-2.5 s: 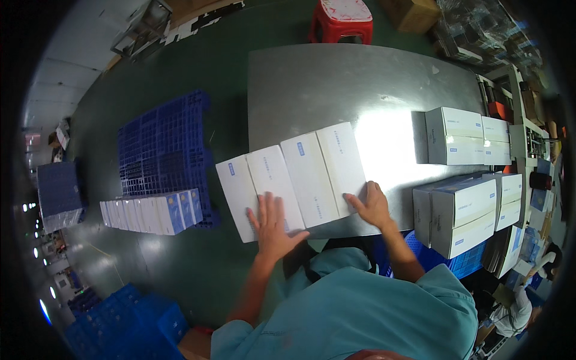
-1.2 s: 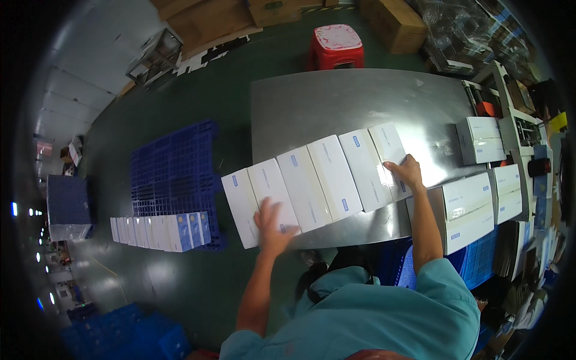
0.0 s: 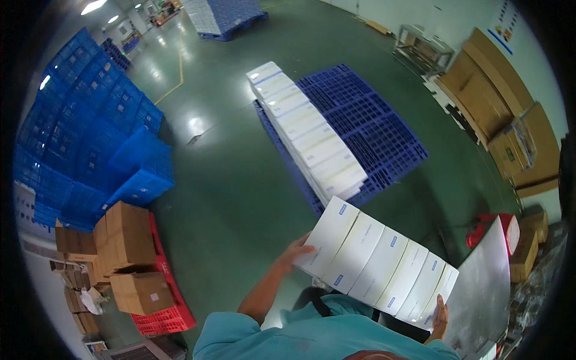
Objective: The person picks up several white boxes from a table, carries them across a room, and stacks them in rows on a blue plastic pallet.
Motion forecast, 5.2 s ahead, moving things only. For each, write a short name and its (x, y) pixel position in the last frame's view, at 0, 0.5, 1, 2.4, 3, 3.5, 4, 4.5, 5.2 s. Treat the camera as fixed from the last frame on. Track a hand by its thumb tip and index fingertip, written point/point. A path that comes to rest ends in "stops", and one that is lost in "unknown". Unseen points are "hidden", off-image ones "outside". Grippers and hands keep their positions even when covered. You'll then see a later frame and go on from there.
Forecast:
white box with blue logo: (340, 245) (236, 117) (245, 59) (257, 62) (257, 62) (260, 66) stops
white box with blue logo: (392, 273) (285, 138) (265, 79) (268, 78) (268, 75) (271, 79) stops
white box with blue logo: (432, 292) (326, 139) (279, 87) (278, 96) (279, 96) (284, 98) stops
left hand: (314, 249)/(317, 234) (219, 133)/(226, 134) (236, 70)/(239, 74) (254, 63)/(258, 68) (254, 62)/(259, 67) (244, 64)/(245, 72) (247, 108)/(245, 111) (307, 188)/(304, 185) (365, 235)/(360, 230)
right hand: (440, 296)/(440, 300) (356, 165)/(365, 179) (295, 109)/(306, 127) (293, 109)/(300, 120) (287, 118)/(294, 125) (201, 183)/(196, 188) (216, 213)/(218, 219) (207, 236)/(205, 232) (312, 359)/(309, 356)

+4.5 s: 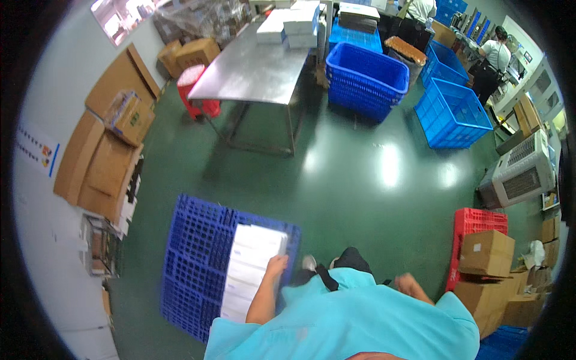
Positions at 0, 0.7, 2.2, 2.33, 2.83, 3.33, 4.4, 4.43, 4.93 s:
white box with blue logo: (271, 31) (271, 31) (262, 69) (266, 83) (254, 71) (254, 70) (250, 69) stops
white box with blue logo: (277, 18) (277, 18) (265, 25) (264, 25) (255, 35) stops
white box with blue logo: hidden hidden (275, 17) (275, 17) (275, 17) (275, 23) (267, 38) (268, 35) (267, 45)
left hand: (285, 259)/(285, 263) (275, 188)/(276, 195) (275, 90)/(264, 100) (283, 99)/(279, 114) (273, 87)/(266, 99) (270, 84)/(260, 98) (268, 80)/(255, 95) stops
right hand: (395, 279)/(395, 284) (381, 124)/(382, 129) (269, 36)/(255, 36) (268, 37)/(256, 36) (255, 50)/(256, 53) (268, 32)/(267, 27) (272, 40)/(262, 37) (273, 42)/(261, 39) (265, 45)/(260, 42)

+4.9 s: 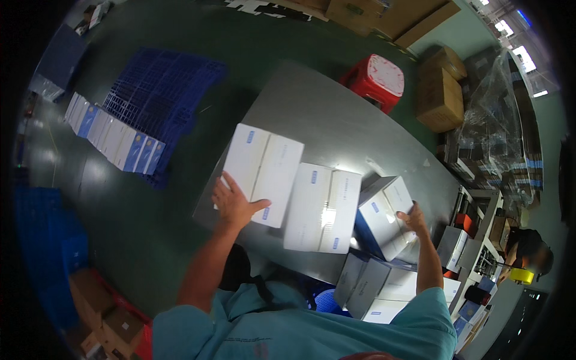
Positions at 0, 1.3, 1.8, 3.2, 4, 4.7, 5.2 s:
white box with blue logo: (259, 175) (238, 162) (228, 180) (227, 152) (235, 147) (206, 160) (93, 186)
white box with blue logo: (322, 209) (322, 209) (322, 209) (322, 209) (285, 202) (247, 202) (117, 198)
white box with blue logo: (385, 218) (370, 213) (388, 185) (325, 250) (328, 247) (295, 243) (129, 212)
left hand: (265, 204)/(222, 175) (234, 191)/(205, 154) (230, 208)/(196, 174) (225, 214)/(245, 183) (210, 140)/(212, 133) (186, 159)/(196, 161) (95, 193)/(104, 187)
right hand: (398, 211)/(413, 202) (362, 212)/(386, 186) (390, 180)/(412, 177) (266, 257)/(294, 242) (320, 270)/(334, 262) (324, 271)/(328, 265) (201, 239)/(214, 231)

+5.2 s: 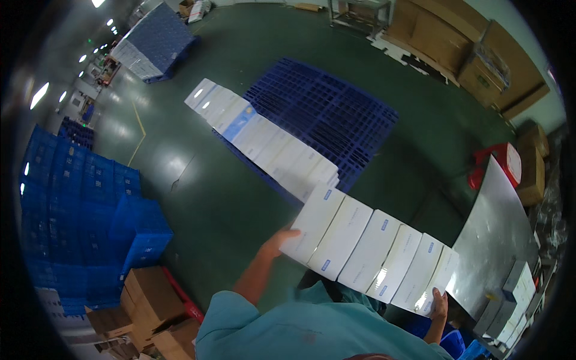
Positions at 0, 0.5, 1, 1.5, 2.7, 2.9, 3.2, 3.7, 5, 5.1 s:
white box with blue logo: (328, 232) (254, 156) (255, 143) (255, 135) (245, 130) stops
white box with blue logo: (382, 256) (300, 174) (289, 162) (283, 153) (286, 159) (283, 161) (284, 162) (272, 149) stops
white box with blue logo: (426, 276) (332, 179) (296, 161) (291, 163) (310, 173) (310, 173) (310, 174) (318, 178) (301, 172) (301, 172)
left hand: (293, 230)/(298, 222) (231, 159)/(237, 156) (233, 150)/(237, 151) (235, 135)/(237, 138) (281, 185)/(290, 181) (284, 180)/(293, 174) (285, 179)/(295, 173) (284, 189)/(298, 192) (307, 216)/(312, 197) (306, 207)/(315, 189)
right hand: (431, 290)/(431, 284) (361, 206)/(367, 206) (343, 200)/(351, 204) (341, 196)/(345, 199) (328, 189)/(339, 194) (328, 189)/(340, 194) (330, 192)/(340, 195) (347, 193)/(346, 194) (343, 271)/(344, 270) (354, 310)/(352, 313)

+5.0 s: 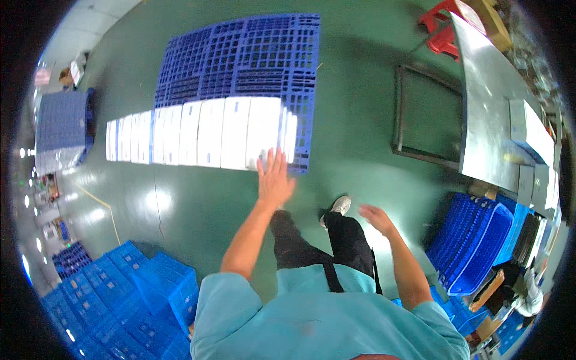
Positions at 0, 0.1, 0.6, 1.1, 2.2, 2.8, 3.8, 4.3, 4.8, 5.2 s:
white box with blue logo: (527, 129) (527, 129) (527, 129) (527, 129) (480, 122) (494, 123) (493, 111) (496, 112) (483, 105) (479, 103)
white box with blue logo: hidden hidden (520, 136) (520, 136) (520, 136) (520, 136) (520, 136) (514, 136) (511, 135) (504, 133)
white box with blue logo: hidden hidden hidden (554, 156) (554, 156) (542, 140) (535, 138) (524, 156) (539, 157) (533, 152)
left hand: (289, 179)/(279, 156) (281, 170)/(277, 145) (297, 146)/(284, 138) (487, 91)/(485, 76) (456, 122)/(442, 114) (464, 117)/(446, 105) (458, 118)/(452, 89) (465, 117)/(457, 89) (469, 114)/(461, 85) (440, 94)/(429, 94)
right hand: (364, 212)/(363, 208) (398, 241)/(397, 243) (402, 269)/(395, 270) (456, 222)/(451, 224) (512, 115)/(516, 108) (517, 146)/(519, 140) (516, 137)/(522, 146) (513, 158)/(520, 163) (514, 158)/(520, 163) (516, 162)/(508, 163)

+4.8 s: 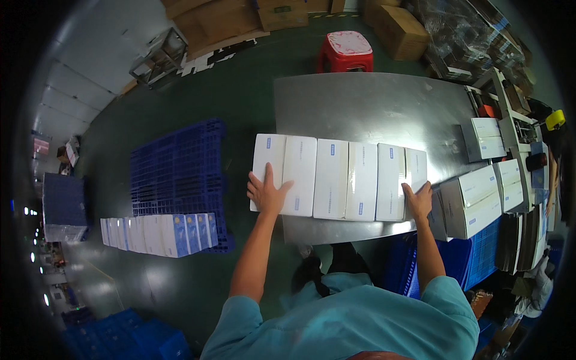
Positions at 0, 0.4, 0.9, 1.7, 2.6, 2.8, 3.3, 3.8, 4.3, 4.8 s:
white box with blue logo: (284, 175) (279, 178) (249, 224) (148, 312) (109, 232) (105, 231) (97, 234) (101, 231) (105, 231) (107, 230)
white box with blue logo: (346, 180) (344, 180) (293, 215) (141, 289) (113, 234) stops
white box with blue logo: (401, 184) (402, 179) (343, 202) (134, 263) (116, 235) (114, 235) (115, 242) (117, 240) (117, 231) (117, 231)
left hand: (290, 184)/(268, 164) (253, 182)/(256, 182) (221, 241)/(232, 236) (149, 326)/(155, 321) (104, 236)/(109, 235) (102, 234)/(107, 233) (97, 230)/(103, 228) (98, 231)/(104, 229) (100, 233)/(108, 231) (99, 227)/(107, 226)
right hand: (405, 186)/(427, 183) (416, 185)/(415, 189) (384, 192)/(390, 189) (152, 241)/(170, 232) (131, 237)/(145, 235) (129, 236)/(140, 236) (123, 238)/(135, 233) (125, 237)/(136, 236) (105, 228)/(104, 217) (104, 219)/(104, 209)

